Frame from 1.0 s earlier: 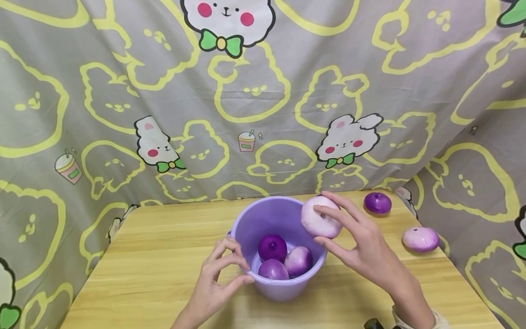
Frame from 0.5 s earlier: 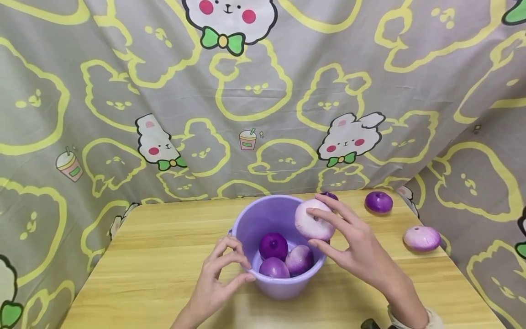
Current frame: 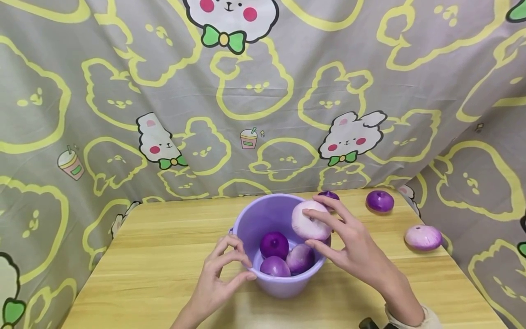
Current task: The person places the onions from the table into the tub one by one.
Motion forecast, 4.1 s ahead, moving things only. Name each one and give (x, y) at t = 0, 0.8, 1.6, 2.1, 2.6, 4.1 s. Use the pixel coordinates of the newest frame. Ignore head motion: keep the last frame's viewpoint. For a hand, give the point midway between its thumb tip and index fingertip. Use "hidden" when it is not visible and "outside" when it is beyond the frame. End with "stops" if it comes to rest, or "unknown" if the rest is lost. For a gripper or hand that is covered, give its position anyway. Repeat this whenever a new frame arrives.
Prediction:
pale purple onion: (311, 221) (308, 223) (291, 234) stops
right hand: (308, 231) (305, 233) (309, 230) (322, 223) (339, 216) (399, 201)

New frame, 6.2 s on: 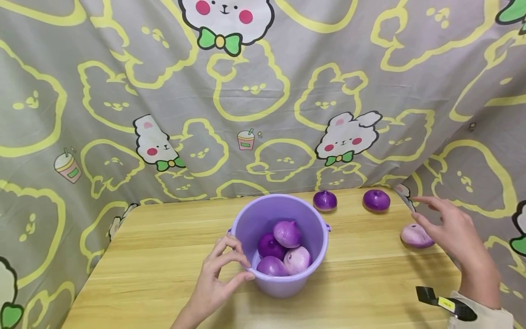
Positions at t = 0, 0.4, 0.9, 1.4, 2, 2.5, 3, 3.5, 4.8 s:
pale purple onion: (417, 236) (417, 236) (417, 236) (417, 236) (417, 236) (416, 235) (414, 235) (413, 234) (418, 219)
right hand: (417, 207) (418, 210) (417, 212) (413, 217) (414, 223) (413, 229) (409, 232) (408, 231) (412, 217)

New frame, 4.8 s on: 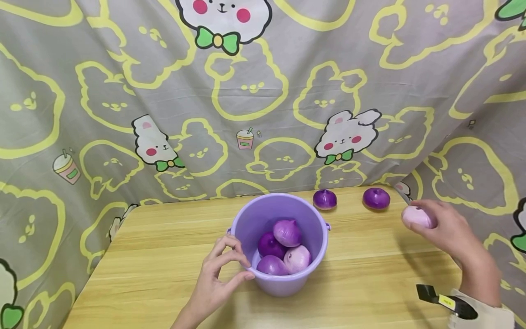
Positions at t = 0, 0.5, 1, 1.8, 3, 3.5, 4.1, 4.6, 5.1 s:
pale purple onion: (418, 218) (417, 213) (414, 209) (402, 206) (388, 203) (383, 204) (377, 204) (367, 206) (359, 206)
right hand: (412, 215) (412, 212) (408, 209) (395, 207) (381, 206) (375, 208) (370, 209) (360, 212) (353, 213)

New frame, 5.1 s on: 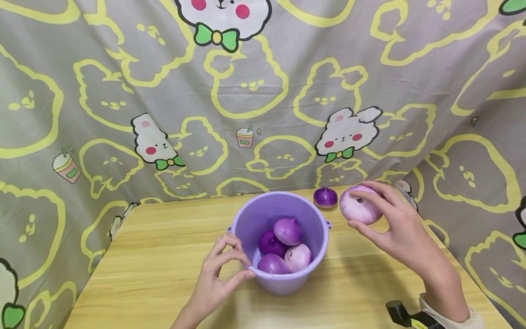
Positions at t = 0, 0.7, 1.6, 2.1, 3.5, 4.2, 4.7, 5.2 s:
pale purple onion: (360, 205) (350, 209) (337, 213) (331, 217) (311, 225) (303, 231) (299, 235) (295, 238)
right hand: (354, 212) (343, 216) (330, 222) (323, 226) (305, 234) (298, 240) (293, 245) (290, 248)

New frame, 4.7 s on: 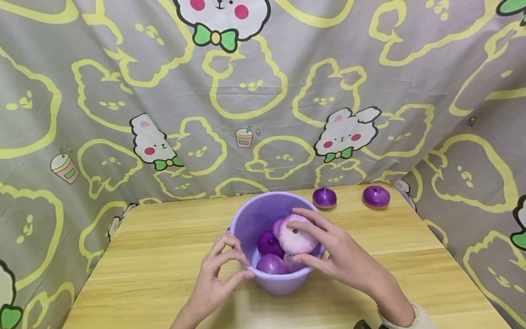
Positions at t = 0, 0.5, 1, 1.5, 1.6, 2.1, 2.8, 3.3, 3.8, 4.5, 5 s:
pale purple onion: (298, 235) (294, 238) (286, 261) stops
right hand: (292, 245) (289, 248) (289, 248) (302, 238) (308, 234) (329, 217) (336, 201) (338, 191) (334, 189) (329, 189) (325, 190)

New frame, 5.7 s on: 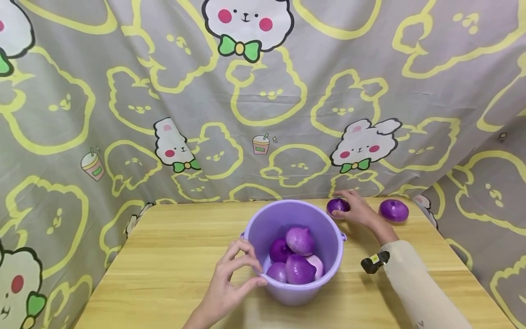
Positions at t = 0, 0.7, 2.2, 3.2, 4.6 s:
dark purple onion: (338, 208) (338, 209) (347, 200) (352, 196) (361, 193)
right hand: (335, 205) (333, 208) (342, 198) (347, 194) (359, 193)

